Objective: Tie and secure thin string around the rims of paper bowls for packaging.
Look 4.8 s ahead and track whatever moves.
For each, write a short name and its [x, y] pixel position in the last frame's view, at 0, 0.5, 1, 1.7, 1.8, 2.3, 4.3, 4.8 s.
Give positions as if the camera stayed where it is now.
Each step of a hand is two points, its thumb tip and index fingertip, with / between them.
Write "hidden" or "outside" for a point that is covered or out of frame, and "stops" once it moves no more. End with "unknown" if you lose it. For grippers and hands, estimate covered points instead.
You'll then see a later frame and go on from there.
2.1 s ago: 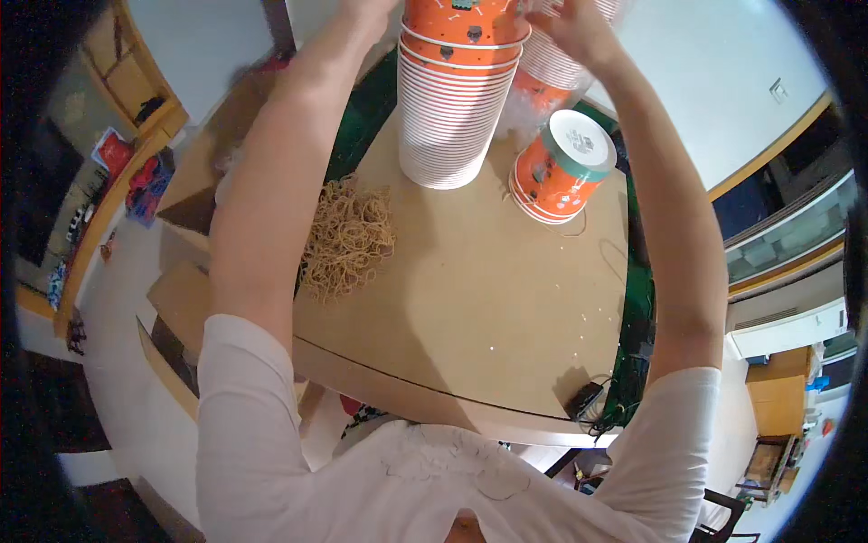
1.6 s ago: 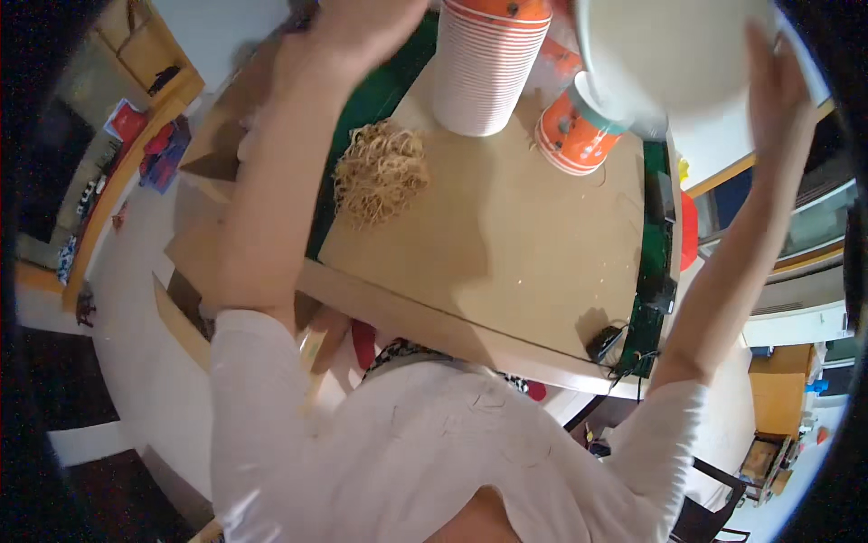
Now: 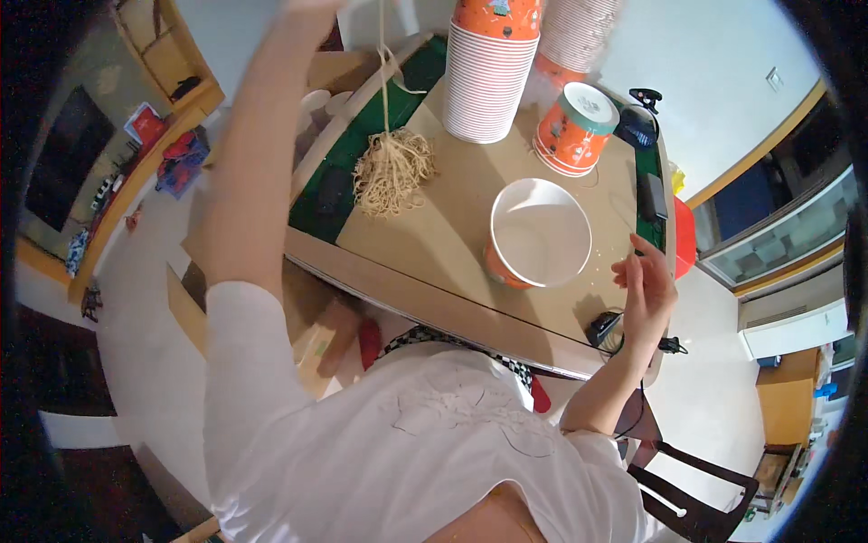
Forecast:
orange paper bowl with white inside: [538, 233] [538, 233] [538, 233] [538, 233] [538, 233] [523, 221] [502, 217] [502, 217]
thin piece of twine: [384, 68] [389, 92] [337, 126] [500, 305] [502, 303] [524, 279] [522, 253] [539, 252]
left hand: outside outside outside [487, 295]/[494, 272] [489, 287]/[496, 266] [519, 273]/[530, 263] [529, 244]/[529, 247] [535, 270]/[546, 265]
right hand: [632, 257]/[632, 239] [433, 47]/[439, 13] [415, 149]/[410, 141] [503, 316]/[508, 307] [512, 315]/[515, 309] [528, 286]/[529, 284] [542, 256]/[545, 247] [550, 246]/[547, 240]

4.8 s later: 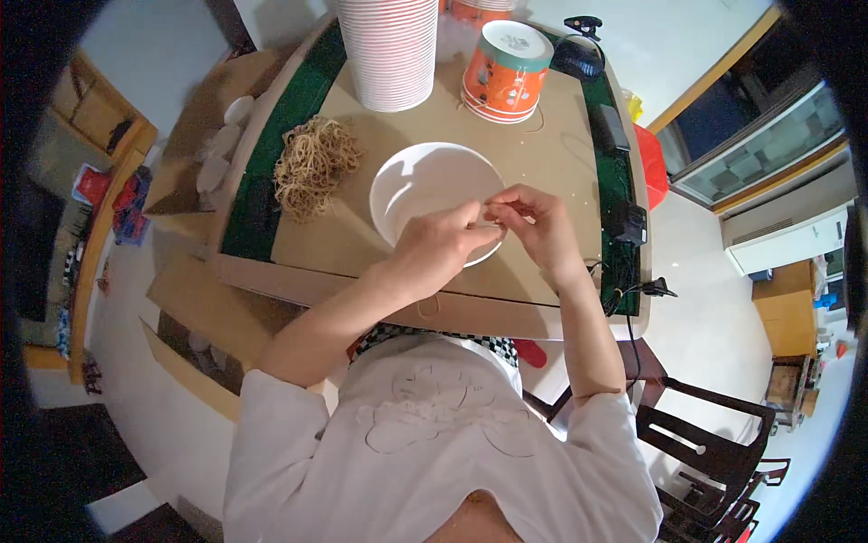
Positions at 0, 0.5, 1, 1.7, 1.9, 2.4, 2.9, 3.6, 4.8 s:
thin piece of twine: [481, 221] [490, 241] [430, 269] [430, 268] [431, 268] [489, 234] stops
left hand: [481, 243]/[492, 236] [491, 229]/[491, 234] [492, 230]/[493, 231] [489, 223]/[488, 232] [487, 226]/[485, 234] [481, 228]/[481, 225] [478, 230]/[479, 221] [477, 221]/[471, 221] [481, 222]/[475, 218]
right hand: [493, 212]/[489, 205] [500, 232]/[501, 223] [502, 242]/[500, 220] [495, 237]/[499, 227] [495, 238]/[497, 224] [494, 239]/[498, 231] stops

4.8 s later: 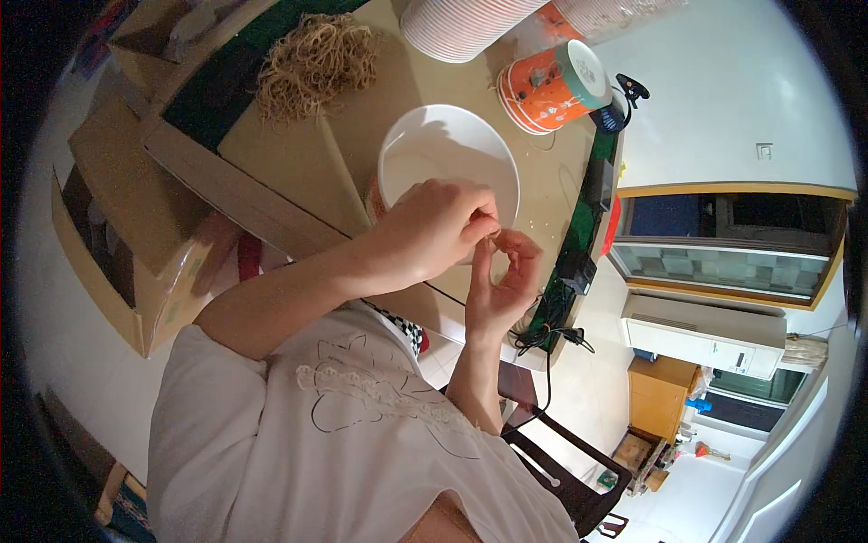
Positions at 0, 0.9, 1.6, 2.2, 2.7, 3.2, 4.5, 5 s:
thin piece of twine: [492, 236] [489, 224] [499, 235] [513, 244] [532, 236] [468, 171] [445, 211] [423, 263]
left hand: [489, 223]/[483, 214] [492, 206]/[483, 202] [505, 212]/[501, 201] [514, 234]/[505, 226] [542, 219]/[534, 211] [466, 92]/[467, 105] [438, 233]/[434, 227] [435, 208]/[440, 220]
right hand: [485, 240]/[499, 238] [484, 235]/[487, 236] [494, 235]/[499, 227] [498, 248]/[508, 240] [481, 250]/[488, 235] [475, 239]/[481, 226] [459, 257]/[468, 248] [443, 288]/[435, 285]

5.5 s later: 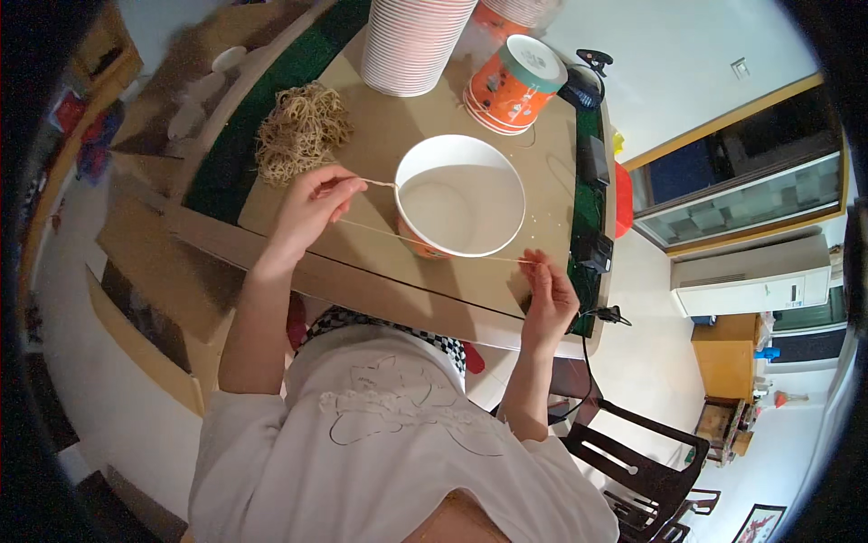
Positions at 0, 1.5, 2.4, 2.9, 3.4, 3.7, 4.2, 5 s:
orange paper bowl with white inside: [458, 197] [437, 180] [451, 182] [465, 172] [460, 177] [456, 174] [476, 175] [476, 175]
thin piece of twine: [407, 239] [465, 229] [447, 231] [446, 304] [475, 243] [458, 253] [490, 257] [463, 249]
left hand: [358, 183]/[363, 191] [437, 218]/[444, 208] [449, 228]/[455, 216] [471, 217]/[476, 205] [465, 236]/[470, 225] [464, 233]/[471, 222] [457, 282]/[474, 249] [476, 222]/[480, 218]
right hand: [542, 266]/[536, 253] [471, 239]/[474, 226] [454, 246]/[455, 239] [434, 387]/[431, 384] [475, 258]/[478, 252] [476, 250]/[472, 244] [502, 262]/[495, 257] [483, 240]/[477, 239]

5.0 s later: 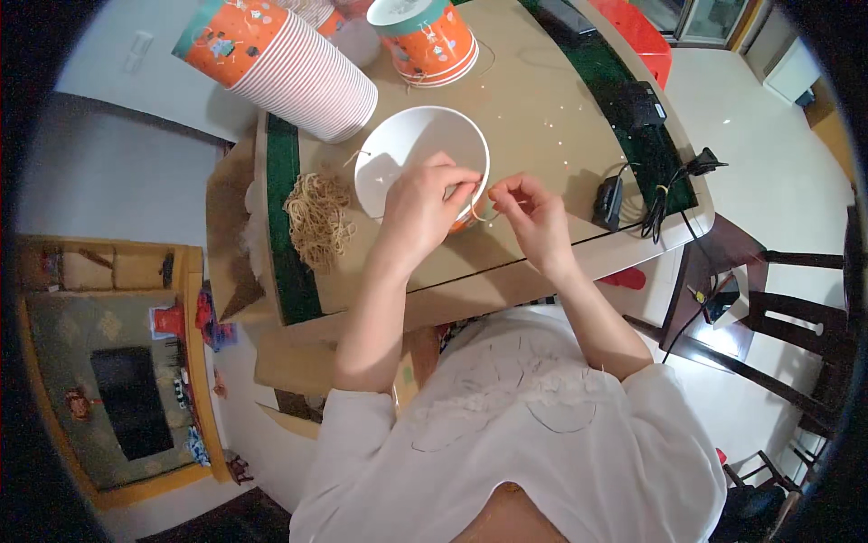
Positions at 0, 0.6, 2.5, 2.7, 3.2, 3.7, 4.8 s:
thin piece of twine: [481, 217] [470, 222] [486, 193] [487, 181] [482, 173] [492, 180] [480, 192]
left hand: [468, 189]/[472, 180] [461, 183]/[456, 180] [428, 185]/[412, 145] [477, 204]/[468, 187] [471, 184]/[460, 177] [464, 192]/[480, 189] [471, 184]/[477, 183]
right hand: [496, 193]/[493, 196] [492, 196]/[491, 196] [490, 168]/[492, 163] [493, 168]/[494, 163] [493, 161]/[493, 157] [479, 151]/[480, 148] [488, 187]/[482, 178]

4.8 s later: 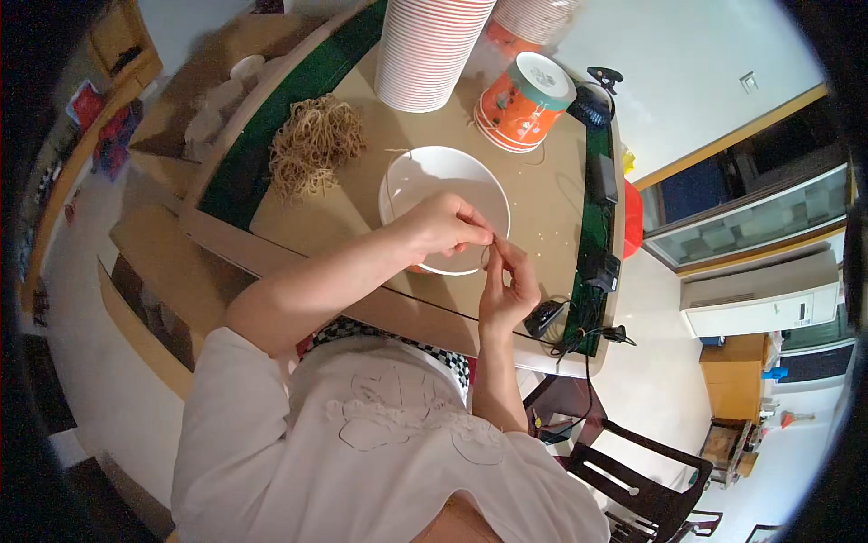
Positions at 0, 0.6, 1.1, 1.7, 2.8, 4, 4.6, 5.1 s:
thin piece of twine: [488, 248] [487, 241] [492, 244] [495, 244] [496, 239] [513, 232] [532, 244] [525, 239]
left hand: [491, 238]/[491, 240] [485, 242]/[482, 237] [484, 242]/[479, 239] [487, 240]/[491, 233] [494, 227]/[488, 226] [496, 226]/[489, 224] [533, 240]/[530, 238] [512, 244]/[513, 235]
right hand: [496, 249]/[498, 240] [493, 249]/[496, 248] [493, 251]/[496, 247] [499, 247]/[498, 245] [493, 245]/[494, 242] [518, 239]/[515, 234] [508, 261]/[518, 244] [541, 236]/[545, 235]

